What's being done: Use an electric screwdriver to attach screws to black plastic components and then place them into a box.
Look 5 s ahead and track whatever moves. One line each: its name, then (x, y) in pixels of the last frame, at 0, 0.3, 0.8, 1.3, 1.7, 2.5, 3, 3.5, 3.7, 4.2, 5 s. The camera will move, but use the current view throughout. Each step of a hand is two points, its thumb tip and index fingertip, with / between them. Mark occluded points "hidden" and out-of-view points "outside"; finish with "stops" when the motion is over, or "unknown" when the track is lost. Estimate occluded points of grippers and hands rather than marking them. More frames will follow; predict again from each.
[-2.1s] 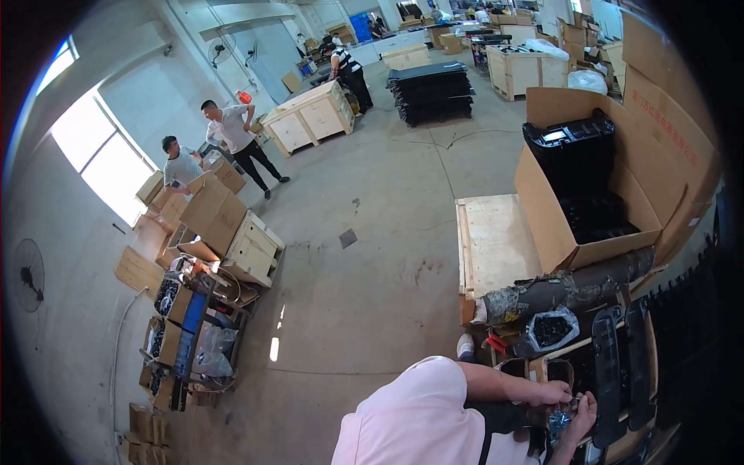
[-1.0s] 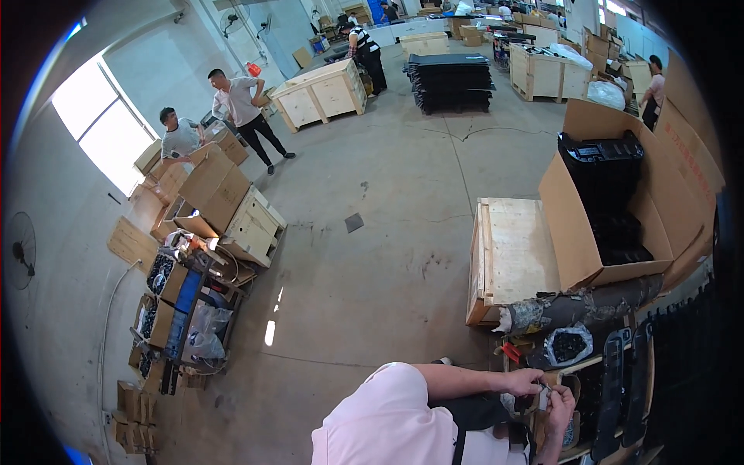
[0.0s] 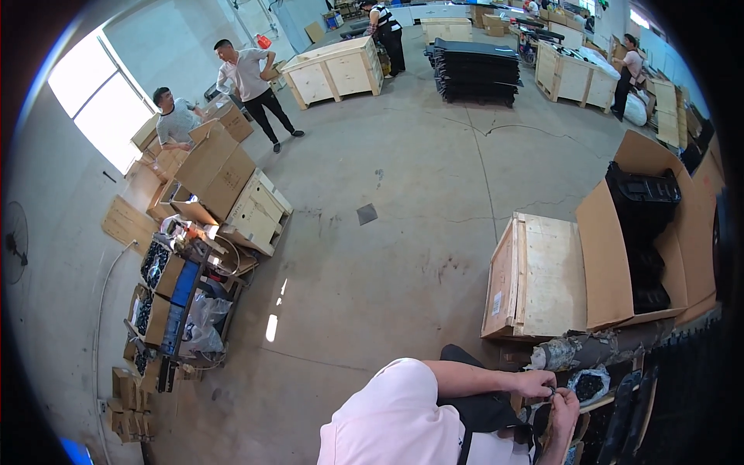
small black plastic clip: (555, 392) (553, 391) (558, 393) (578, 402) (583, 415) (578, 424) (577, 426) (613, 408) (636, 405) (634, 405) (628, 409)
left hand: (549, 395)/(552, 389) (547, 394)/(552, 386) (554, 398)/(560, 389) (584, 394)/(582, 399) (584, 408)/(578, 412) (580, 418)/(574, 424) (579, 420)/(572, 428) (578, 406)/(579, 408) (575, 410)/(578, 411) (567, 407)/(574, 408) (574, 409)/(571, 415)
right hand: (556, 395)/(558, 391) (554, 396)/(555, 395) (559, 401)/(559, 400) (579, 408)/(579, 407) (584, 424)/(591, 413) (580, 432)/(585, 426) (578, 433)/(585, 425) (614, 411)/(613, 412) (636, 406)/(633, 414) (635, 404)/(634, 411) (629, 410)/(628, 416)

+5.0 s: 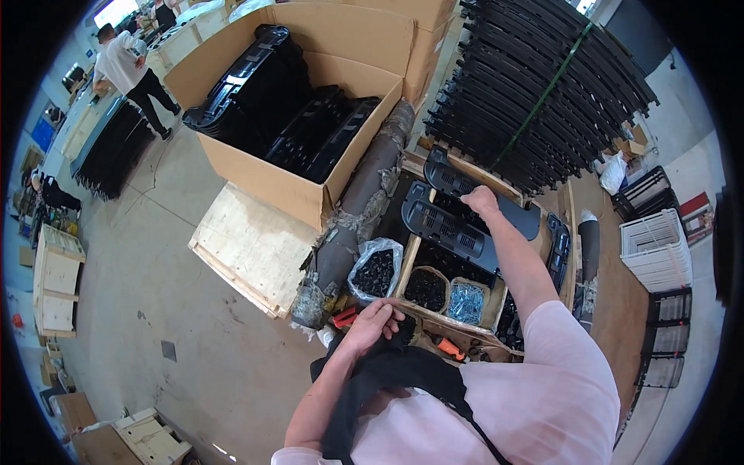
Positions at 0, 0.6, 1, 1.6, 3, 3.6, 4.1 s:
small black plastic clip: hidden (407, 297) (412, 281) (420, 288) (424, 286) (524, 235) (513, 232)
left hand: (391, 306)/(400, 305) (401, 298)/(406, 290) (409, 287)/(414, 282) (418, 294)/(421, 286) (411, 291)/(417, 293) (401, 305)/(406, 293) (398, 308)/(403, 294)
right hand: (465, 200)/(473, 201) (443, 227)/(439, 221) (413, 269)/(407, 262) (420, 275)/(415, 268) (427, 291)/(430, 282) (521, 234)/(524, 236) (509, 232)/(514, 233)

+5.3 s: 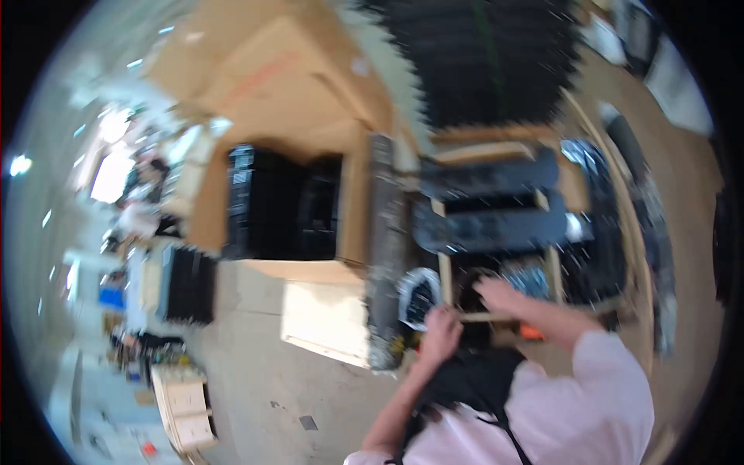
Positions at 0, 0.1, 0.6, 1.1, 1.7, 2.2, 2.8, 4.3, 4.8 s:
orange electric screwdriver: (531, 332) (531, 332) (531, 332) (531, 332) (531, 332) (531, 332) (531, 332) (566, 339) (554, 302)
handful of small black screws: hidden hidden hidden hidden (482, 282) (477, 286) (501, 296) (491, 302) (503, 300)
left hand: (457, 327)/(456, 315) (463, 328)/(462, 317) (464, 323)/(462, 311) (466, 324)/(463, 312) (470, 300)/(469, 291) (470, 278)/(484, 273) (495, 282)/(504, 281) (488, 288)/(495, 289) (499, 279)/(508, 284)
right hand: (483, 299)/(477, 290) (483, 299)/(478, 290) (481, 296)/(478, 283) (483, 296)/(481, 286) (486, 287)/(483, 279) (479, 293)/(478, 287) (521, 322)/(522, 320) (557, 336)/(558, 327) (538, 313)/(547, 283)

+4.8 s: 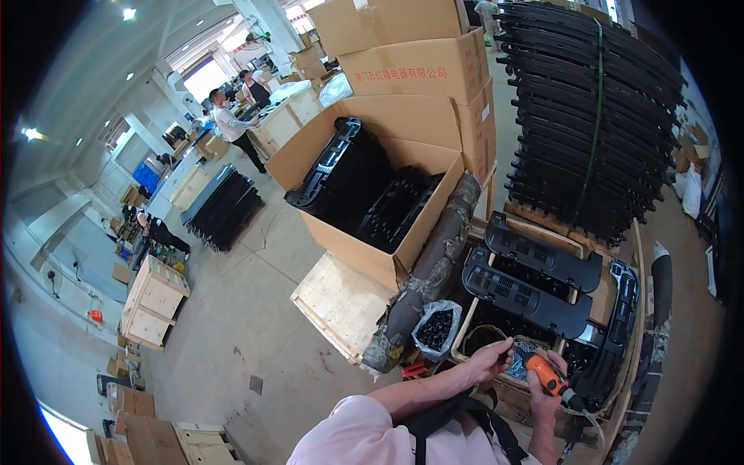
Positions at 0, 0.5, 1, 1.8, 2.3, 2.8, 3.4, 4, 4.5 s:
orange electric screwdriver: (546, 374) (552, 358) (564, 356) (588, 345) (590, 338) (578, 332) (593, 332) (586, 350) (585, 352)
handful of small black screws: (502, 358) (502, 349) (512, 349) (531, 356) hidden hidden hidden (533, 349) (533, 350)
left hand: (508, 338)/(513, 346) (500, 331)/(507, 335) (512, 329)/(519, 336) (535, 337)/(542, 349) (544, 327)/(541, 337) (545, 330)/(540, 339) (547, 331)/(545, 340) (539, 335)/(542, 341) (538, 339)/(541, 341)
right hand: (531, 376)/(549, 354) (535, 362)/(547, 340) (546, 360)/(557, 340) (573, 348)/(587, 331) (575, 340)/(587, 325) (565, 336)/(572, 324) (581, 334)/(593, 316) (576, 349)/(586, 333) (574, 353)/(585, 337)

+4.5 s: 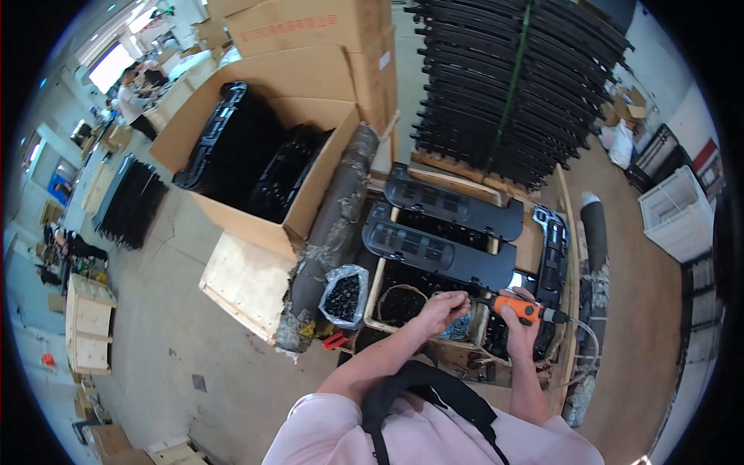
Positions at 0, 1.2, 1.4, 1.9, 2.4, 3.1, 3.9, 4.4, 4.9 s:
orange electric screwdriver: (518, 308) (518, 303) (522, 303) (522, 303) (524, 304) (513, 289) (491, 276) (496, 273) (490, 278)
handful of small black screws: (458, 306) (458, 304) (460, 305) (460, 307) (464, 304) hidden hidden hidden (429, 297)
left hand: (462, 293)/(466, 295) (464, 289)/(467, 298) (465, 290)/(468, 298) (466, 294)/(469, 302) (467, 287)/(473, 294) (456, 284)/(461, 289) (455, 278)/(459, 287) (453, 280)/(458, 289) (431, 281)/(436, 283)
right hand: (505, 308)/(515, 290) (506, 303)/(516, 285) (511, 301)/(519, 286) (511, 301)/(518, 288) (515, 299)/(520, 288) (498, 288)/(510, 272) (476, 284)/(483, 264) stops

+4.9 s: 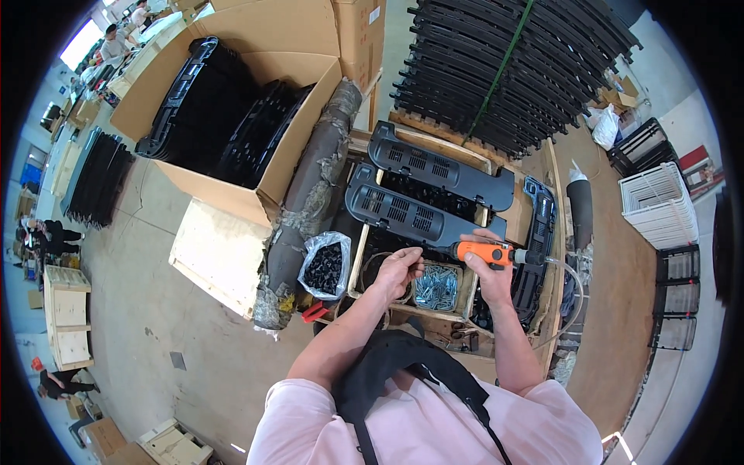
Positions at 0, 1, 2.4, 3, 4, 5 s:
orange electric screwdriver: (485, 252) (451, 244) (415, 221) (421, 211) (453, 234) (441, 236)
handful of small black screws: (415, 266) (398, 258) hidden hidden (396, 266) (390, 248)
left hand: (417, 250)/(422, 252) (394, 242)/(400, 244) (386, 219)/(398, 236) (388, 216)/(399, 234) (394, 247)/(403, 252) (378, 231)/(390, 234)
right hand: (469, 257)/(476, 232) (434, 248)/(440, 224) (400, 229)/(402, 214) (404, 223)/(408, 199) (436, 239)/(442, 216) (421, 241)/(428, 216)

